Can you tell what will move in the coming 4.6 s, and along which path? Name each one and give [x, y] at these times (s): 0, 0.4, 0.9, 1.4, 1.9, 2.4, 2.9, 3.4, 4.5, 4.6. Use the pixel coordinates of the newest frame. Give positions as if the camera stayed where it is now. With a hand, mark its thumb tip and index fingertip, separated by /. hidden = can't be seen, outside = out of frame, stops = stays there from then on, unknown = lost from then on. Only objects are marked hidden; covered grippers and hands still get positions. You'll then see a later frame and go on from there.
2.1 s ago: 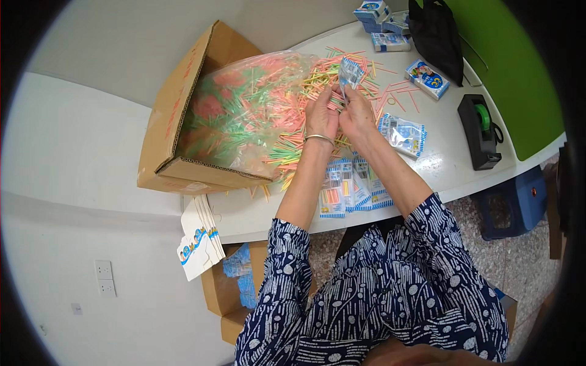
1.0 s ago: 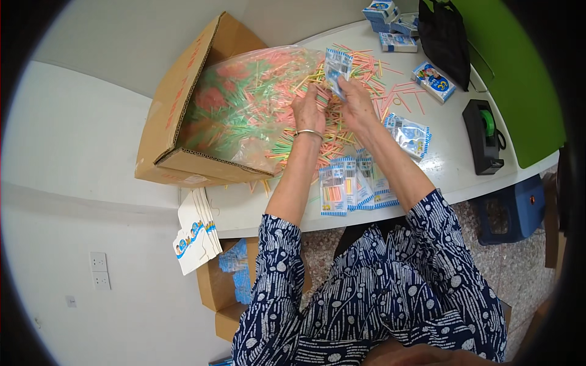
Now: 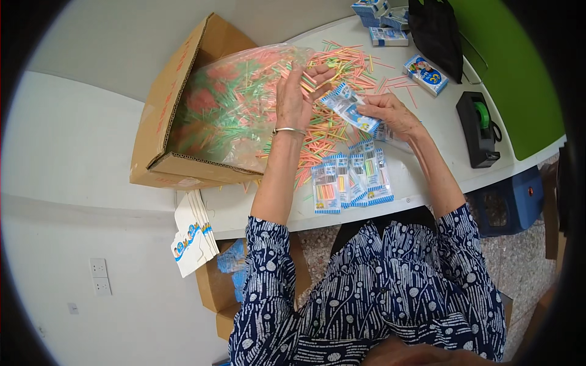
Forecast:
blue-striped clear plastic packet: [351, 108] [357, 117] [362, 122] [357, 120] [356, 141] [344, 164] [331, 186] [329, 192] stops
blue-striped clear plastic packet: [400, 130] [400, 130] [400, 130] [400, 130] [400, 130] [400, 130] [400, 130] [395, 128] [383, 138] [382, 137]
bunch of colored candy sticks: [305, 81] [326, 88] [329, 98] [353, 123] [353, 142] [342, 165] [330, 187] hidden hidden hidden
left hand: [298, 65]/[313, 68] [321, 68]/[346, 76] [337, 86]/[355, 90] [350, 104]/[348, 92] [357, 129]/[351, 108] [345, 155]/[345, 127] [331, 178]/[333, 150] [353, 171]/[350, 145] [364, 125]/[366, 121] [364, 125]/[365, 121]
right hand: [359, 109]/[358, 116] [364, 118]/[358, 123] [365, 120]/[359, 124] [362, 118]/[355, 120] [352, 150]/[368, 158] [340, 175]/[354, 180] [329, 198]/[342, 199] [395, 121]/[400, 115] [385, 132]/[393, 136] [385, 131]/[392, 135]

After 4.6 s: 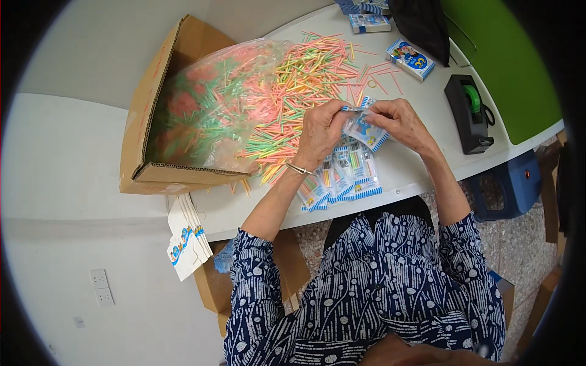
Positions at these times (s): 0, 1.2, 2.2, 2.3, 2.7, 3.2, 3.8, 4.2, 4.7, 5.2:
blue-striped clear plastic packet: [365, 128] [363, 107] [333, 58] [332, 57] [329, 55] [323, 89] [336, 108] [340, 113] [332, 101] [328, 111]
bunch of colored candy sticks: hidden [287, 72] [315, 87] [315, 88] [318, 86] [274, 70] [301, 81] [306, 83] [336, 105] [331, 114]
left hand: [346, 115]/[348, 112] [302, 80]/[298, 75] [310, 73]/[318, 70] [312, 73]/[316, 70] [313, 71]/[315, 67] [258, 57]/[275, 55] [297, 62]/[328, 70] [309, 70]/[333, 76] [328, 89]/[314, 66] [330, 96]/[327, 78]
right hand: [369, 120]/[377, 125] [373, 104]/[381, 116] [329, 65]/[324, 66] [327, 64]/[322, 66] [325, 61]/[318, 62] [337, 87]/[337, 94] [346, 108]/[342, 114] [348, 111]/[345, 117] [341, 94]/[332, 93] [332, 117]/[330, 116]

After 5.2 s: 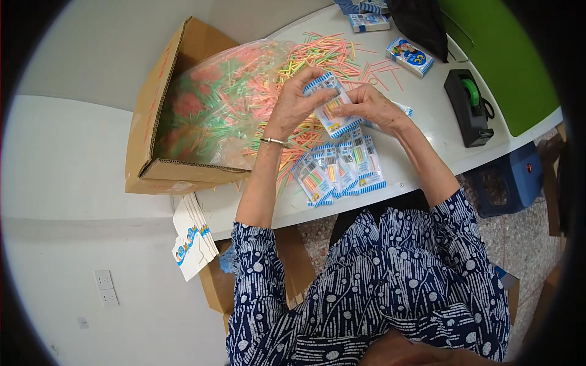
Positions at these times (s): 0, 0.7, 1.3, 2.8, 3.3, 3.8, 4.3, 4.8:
blue-striped clear plastic packet: [332, 105] [314, 174] stops
blue-striped clear plastic packet: hidden [382, 114] [371, 103] [362, 105] [349, 54] [336, 60] [334, 96] [339, 106]
bunch of colored candy sticks: [334, 111] [312, 175] hidden hidden hidden hidden hidden hidden
bunch of colored candy sticks: hidden hidden hidden [305, 63] [299, 62] [323, 86] [281, 74] [301, 77]
left hand: [333, 93]/[329, 76] [321, 145]/[317, 129] [358, 93]/[359, 91] [317, 77]/[312, 68] [302, 58]/[316, 60] [316, 69]/[323, 69] [267, 63]/[286, 57] [307, 75]/[326, 74]
right hand: [336, 114]/[333, 113] [382, 110]/[388, 101] [376, 104]/[377, 93] [374, 104]/[385, 115] [351, 66]/[343, 67] [337, 66]/[328, 66] [345, 96]/[342, 103] [350, 106]/[348, 113]

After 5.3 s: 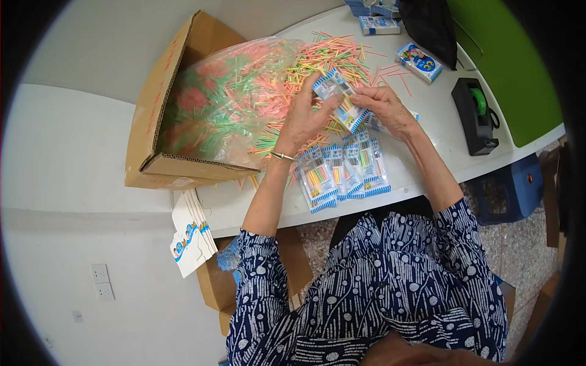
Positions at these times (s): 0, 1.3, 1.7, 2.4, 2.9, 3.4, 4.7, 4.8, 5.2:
blue-striped clear plastic packet: [341, 101] [315, 159] [317, 170] stops
blue-striped clear plastic packet: hidden [387, 119] [385, 107] [378, 105] [380, 106] [365, 107] [360, 74] [366, 71] [375, 73]
bunch of colored candy sticks: [343, 109] [315, 162] hidden hidden hidden hidden hidden hidden hidden
bunch of colored candy sticks: hidden hidden hidden hidden hidden hidden [306, 75] [322, 84] [323, 85]
left hand: [335, 93]/[327, 80] [316, 145]/[313, 129] [360, 110]/[351, 99] [364, 103]/[362, 96] [365, 94]/[366, 87] [312, 105]/[309, 83] [313, 82]/[310, 84] [322, 91]/[320, 87] [329, 99]/[329, 93]
right hand: [352, 100]/[343, 98] [377, 112]/[380, 101] [388, 104]/[389, 95] [388, 98]/[390, 97] [384, 97]/[386, 91] [374, 104]/[376, 113] [367, 74]/[362, 78] [373, 72]/[367, 75] [383, 74]/[377, 76]

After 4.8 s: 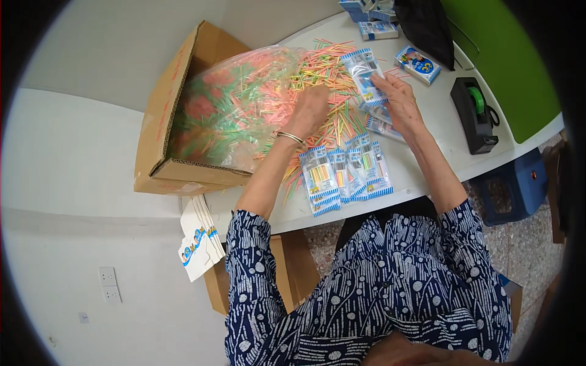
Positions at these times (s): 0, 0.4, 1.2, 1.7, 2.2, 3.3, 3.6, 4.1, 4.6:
blue-striped clear plastic packet: [365, 77] [375, 79] [336, 77] [331, 79] [340, 111] [346, 120] [342, 127] [321, 178] [328, 182]
bunch of colored candy sticks: [324, 91] [326, 93] [310, 91] [316, 95] [301, 89] [346, 123] [346, 130] [325, 182] [331, 184]
left hand: [325, 98]/[322, 95] [332, 106]/[332, 100] [304, 80]/[311, 81] [316, 82]/[325, 86] [280, 71]/[302, 75] [336, 109]/[331, 94] [340, 116]/[334, 95] [320, 168]/[315, 150] [323, 186]/[307, 178]
right hand: [372, 78]/[366, 81] [381, 79]/[376, 82] [330, 78]/[322, 76] [334, 78]/[329, 77] [346, 109]/[343, 115] [352, 119]/[343, 122] [343, 135]/[349, 138] [378, 148]/[384, 144] [364, 164]/[378, 142]

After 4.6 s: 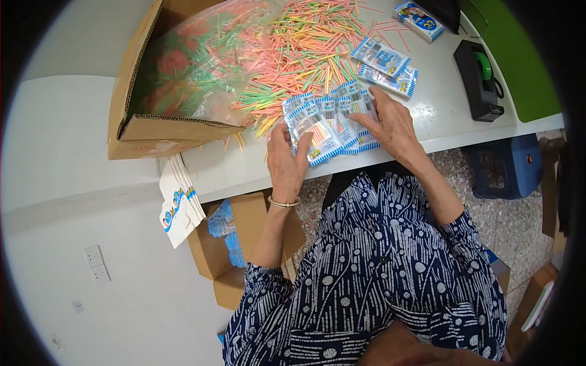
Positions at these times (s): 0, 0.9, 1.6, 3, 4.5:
blue-striped clear plastic packet: [313, 134] [336, 113] hidden hidden hidden
stack of filled candy packets: [338, 123] [348, 116] [349, 109] [250, 194] hidden
left hand: [308, 138]/[290, 129] [353, 118]/[322, 92] [355, 128]/[319, 81] [297, 169]/[276, 146] [224, 226]/[210, 224]
right hand: [354, 115]/[370, 93] [359, 110]/[362, 83] [355, 136]/[354, 68] [368, 132]/[355, 78] [385, 56]/[397, 47]

